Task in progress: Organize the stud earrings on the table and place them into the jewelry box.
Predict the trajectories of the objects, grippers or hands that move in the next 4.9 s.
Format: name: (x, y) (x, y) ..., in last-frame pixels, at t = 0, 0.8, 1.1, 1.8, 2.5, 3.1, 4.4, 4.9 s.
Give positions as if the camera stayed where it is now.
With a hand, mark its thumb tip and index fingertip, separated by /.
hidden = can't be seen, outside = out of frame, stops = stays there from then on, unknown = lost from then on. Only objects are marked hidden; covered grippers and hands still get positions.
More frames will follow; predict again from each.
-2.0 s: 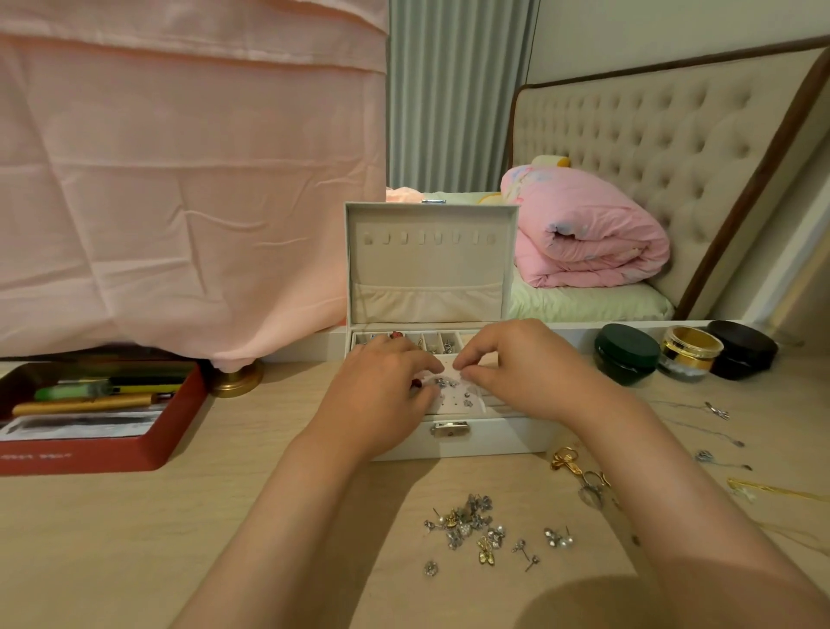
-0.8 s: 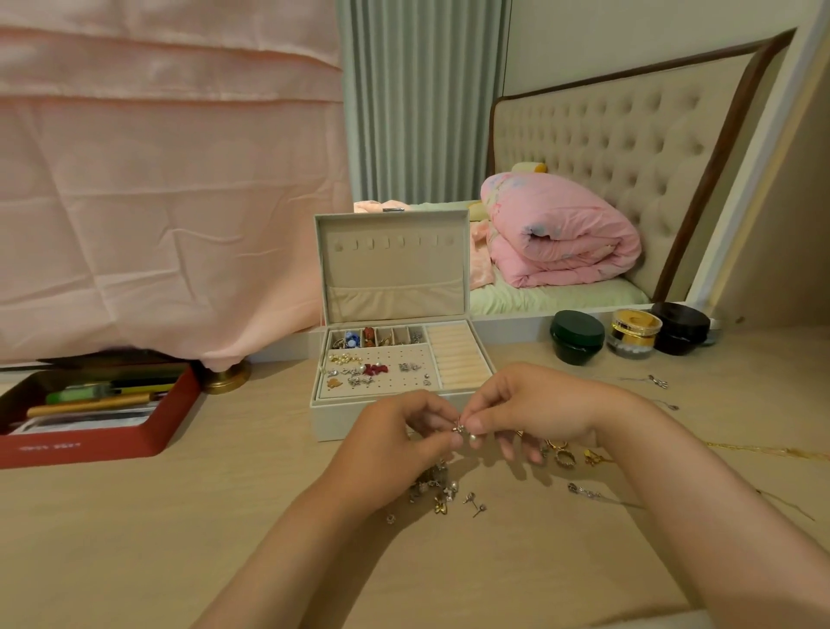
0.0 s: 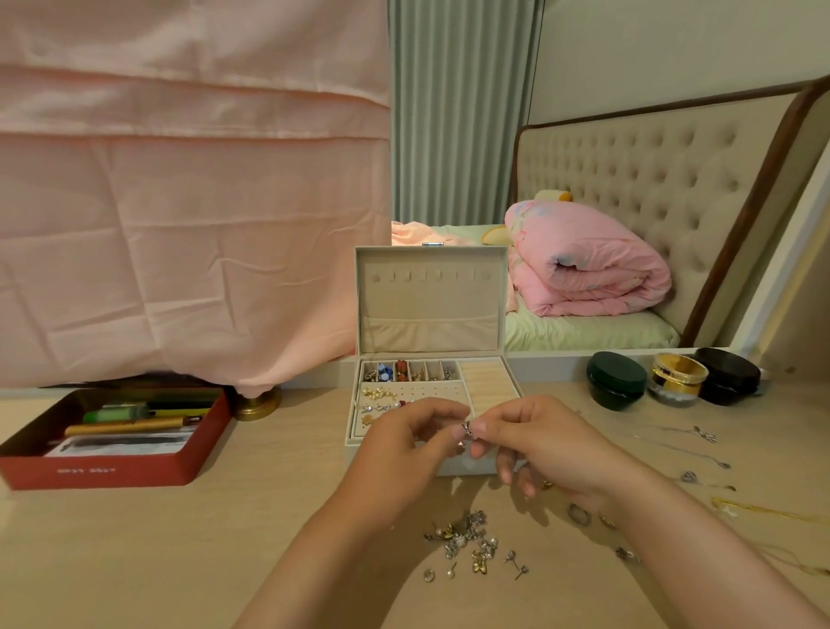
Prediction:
pearl stud earring: (467, 428) (454, 419) (455, 370) (433, 387) (449, 409) (464, 427) stops
pearl stud earring: (451, 572) (451, 572) (451, 572) (451, 572) (451, 572) hidden (465, 412) (453, 417)
left hand: (460, 428)/(472, 415) (449, 423)/(449, 428) (422, 383)/(426, 381) (417, 392)/(424, 388) (440, 398)/(439, 399) (415, 515)/(424, 509) (389, 425)/(398, 413) (429, 454)/(438, 428)
right hand: (472, 427)/(463, 439) (452, 427)/(444, 409) (458, 373)/(451, 363) (434, 385)/(433, 383) (454, 411)/(448, 414) (449, 581)/(438, 571) (468, 407)/(463, 407) (455, 411)/(448, 411)

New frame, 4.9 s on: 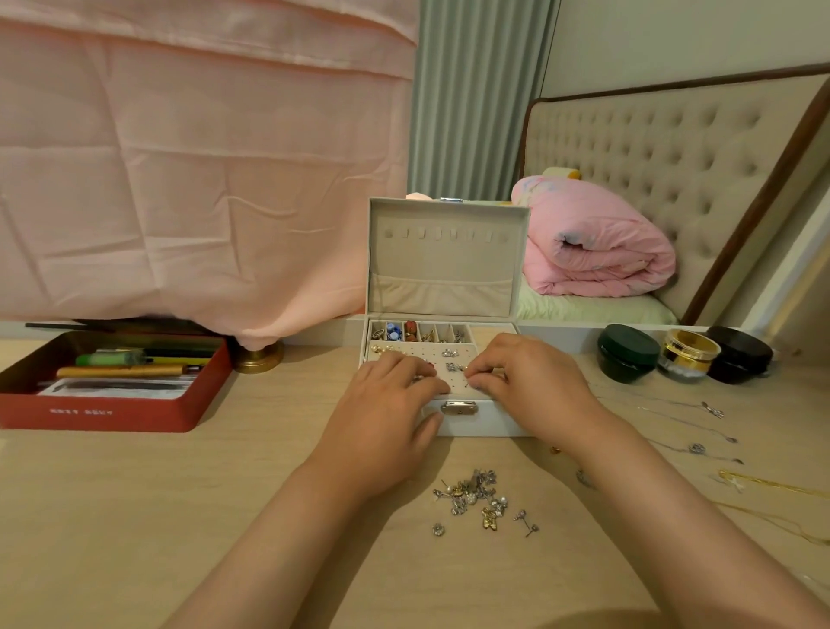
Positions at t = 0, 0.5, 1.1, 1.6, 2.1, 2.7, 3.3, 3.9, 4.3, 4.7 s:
small pearl stud earring: hidden hidden (436, 474) (437, 427) (448, 387) (449, 371) (449, 375) (455, 384) stops
small silver stud earring: hidden hidden hidden hidden hidden hidden hidden hidden (452, 490) (454, 416)
left hand: (441, 412)/(451, 387) (436, 401)/(449, 394) (443, 465)/(446, 458) (442, 431)/(452, 428) (444, 388)/(446, 393) (442, 404)/(453, 385) (439, 406)/(452, 384) (452, 446)/(459, 440) (451, 474)/(454, 469) (458, 432)/(462, 415)
right hand: (468, 371)/(460, 371) (466, 376)/(463, 371) (437, 478)/(428, 475) (442, 426)/(436, 433) (450, 389)/(445, 382) (455, 371)/(448, 371) (451, 372)/(448, 381) (462, 433)/(459, 429) (464, 499)/(453, 496) (460, 415)/(453, 410)

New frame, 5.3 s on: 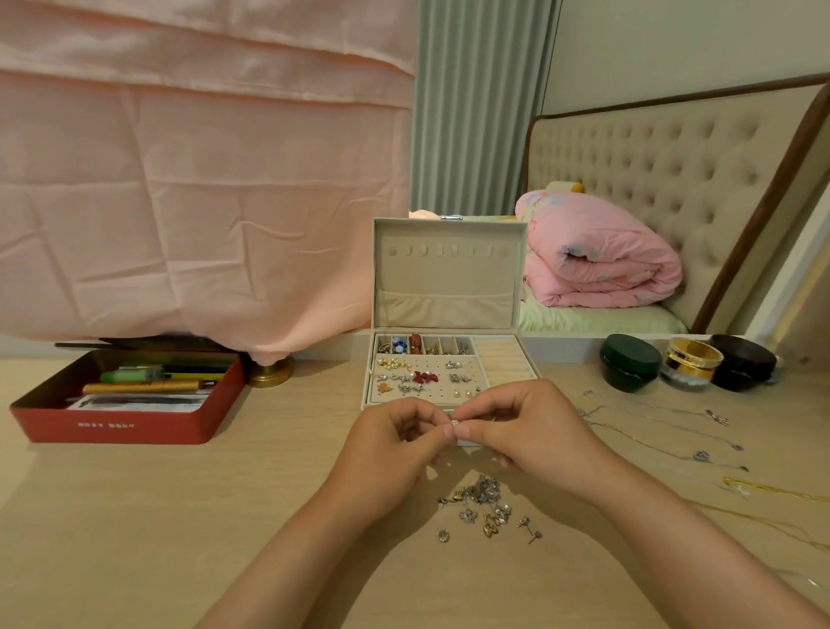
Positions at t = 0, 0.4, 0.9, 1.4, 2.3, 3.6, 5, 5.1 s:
small silver stud earring: (454, 423) (448, 405) (434, 379) (433, 386) (442, 392) stops
silver crystal stud earring: hidden hidden hidden hidden (480, 485) (459, 415) (396, 388) (397, 388)
left hand: (454, 428)/(451, 432) (447, 411)/(450, 411) (406, 393)/(415, 385) (407, 404)/(419, 395) (477, 480)/(477, 463) (456, 413)/(461, 424) (398, 410)/(368, 363) (399, 411)/(367, 359)
right hand: (452, 428)/(452, 420) (452, 401)/(444, 396) (433, 375)/(429, 373) (431, 374)/(431, 380) (483, 487)/(473, 477) (462, 420)/(454, 406) (400, 387)/(396, 385) (403, 384)/(397, 383)

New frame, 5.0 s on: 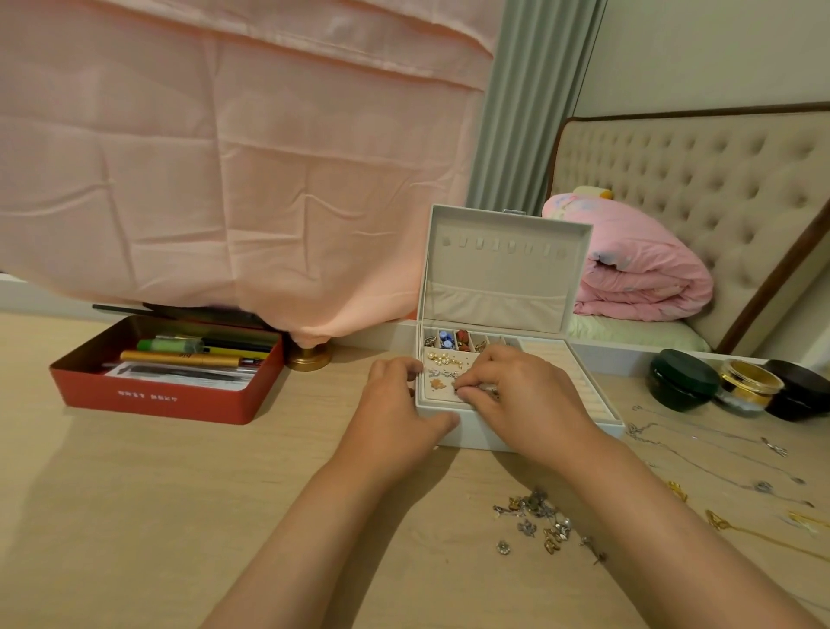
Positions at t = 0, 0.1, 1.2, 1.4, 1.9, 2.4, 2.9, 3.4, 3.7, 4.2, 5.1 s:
silver crystal stud earring: hidden hidden (532, 476) (533, 430) (522, 422) (520, 425) (506, 382) (469, 378) (470, 386) (489, 390) (478, 391)
left hand: (453, 410)/(422, 357) (455, 411)/(421, 353) (536, 479)/(540, 462) (535, 442)/(543, 426) (517, 424)/(530, 422) (517, 433)/(521, 438) (472, 403)/(480, 387) (464, 410)/(472, 381) (462, 408)/(472, 380) (477, 410)/(483, 383) (528, 476)/(532, 468)
right hand: (458, 385)/(452, 383) (462, 382)/(453, 380) (535, 466)/(532, 473) (538, 432)/(529, 439) (534, 426)/(529, 419) (531, 431)/(525, 422) (510, 386)/(503, 372) (478, 385)/(467, 374) (477, 387)/(464, 382) (497, 383)/(485, 376) (530, 467)/(529, 474)

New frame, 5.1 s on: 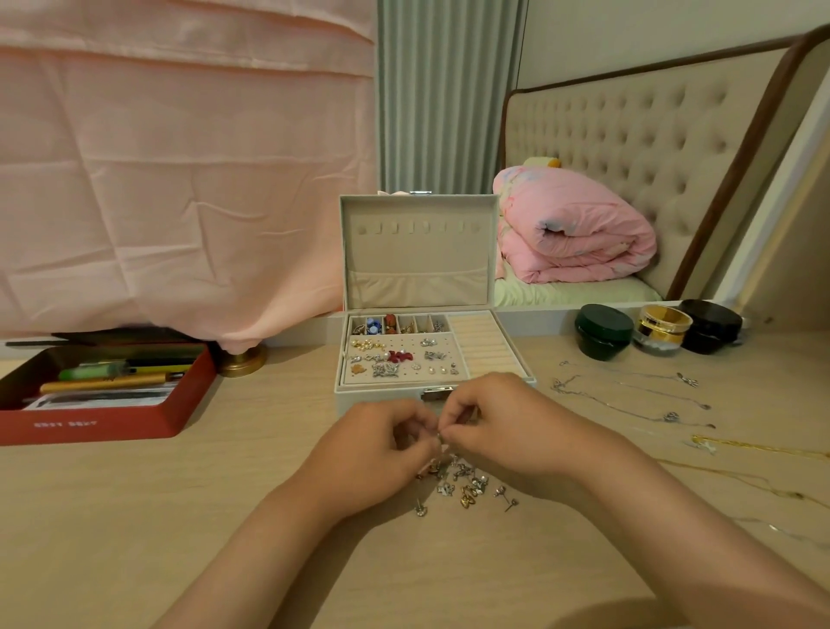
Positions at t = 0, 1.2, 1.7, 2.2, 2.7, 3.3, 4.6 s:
gold stud earring: (441, 437) (428, 396) (377, 358) (347, 369) (346, 370) (354, 365) (359, 367)
left hand: (438, 441)/(442, 433) (421, 398)/(426, 409) (344, 365)/(357, 358) (338, 377)/(350, 350) (339, 376)/(351, 349) (344, 377)/(353, 355) (426, 445)/(439, 433)
right hand: (440, 432)/(439, 439) (431, 403)/(419, 390) (380, 365)/(378, 351) (349, 371)/(343, 365) (349, 370)/(341, 364) (372, 352)/(352, 361) (451, 431)/(457, 443)

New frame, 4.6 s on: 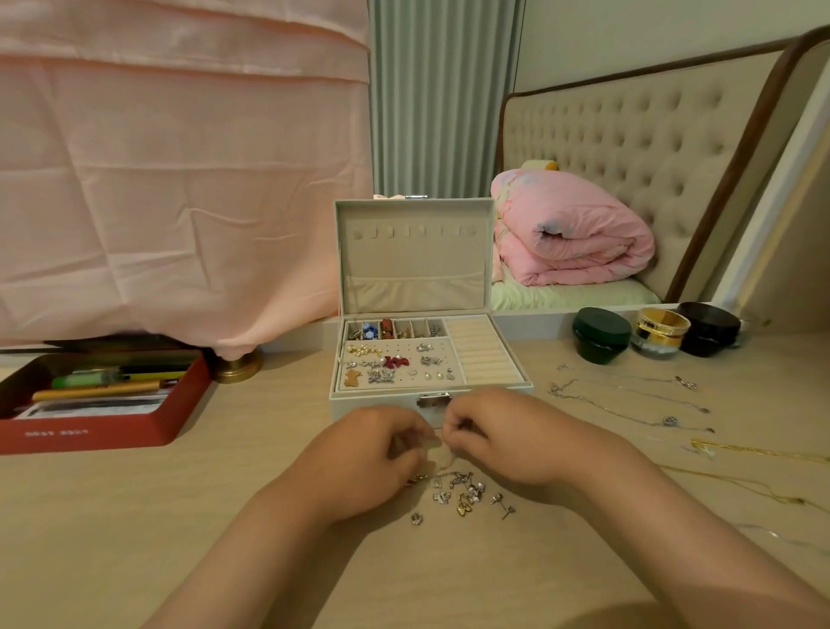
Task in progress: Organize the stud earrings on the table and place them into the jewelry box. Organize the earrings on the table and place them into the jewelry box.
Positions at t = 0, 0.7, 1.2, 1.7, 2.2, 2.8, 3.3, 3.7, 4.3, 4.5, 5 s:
thin silver chain: (447, 463) (433, 430) (445, 407) (510, 397) (620, 523) (613, 534) stops
ornate gold ring: hidden hidden hidden hidden (557, 434) (557, 434) (555, 404) (515, 337) (501, 353) (495, 361) (503, 374)
left hand: (421, 452)/(435, 439) (413, 361)/(426, 361) (404, 332)/(406, 323) (450, 352)/(474, 344) (555, 496)/(571, 502) (524, 449)/(540, 445) (528, 392)/(549, 380) (512, 343)/(524, 331) (493, 340)/(487, 357) (487, 358)/(492, 351) (495, 364)/(500, 358)
right hand: (447, 437)/(453, 449) (435, 416)/(418, 422) (444, 373)/(434, 398) (541, 413)/(531, 429) (711, 554)/(710, 557) (629, 469)/(608, 463) (555, 395)/(549, 405) (518, 332)/(508, 339) (496, 339)/(496, 349) (496, 347)/(499, 358) (499, 365)/(501, 366)

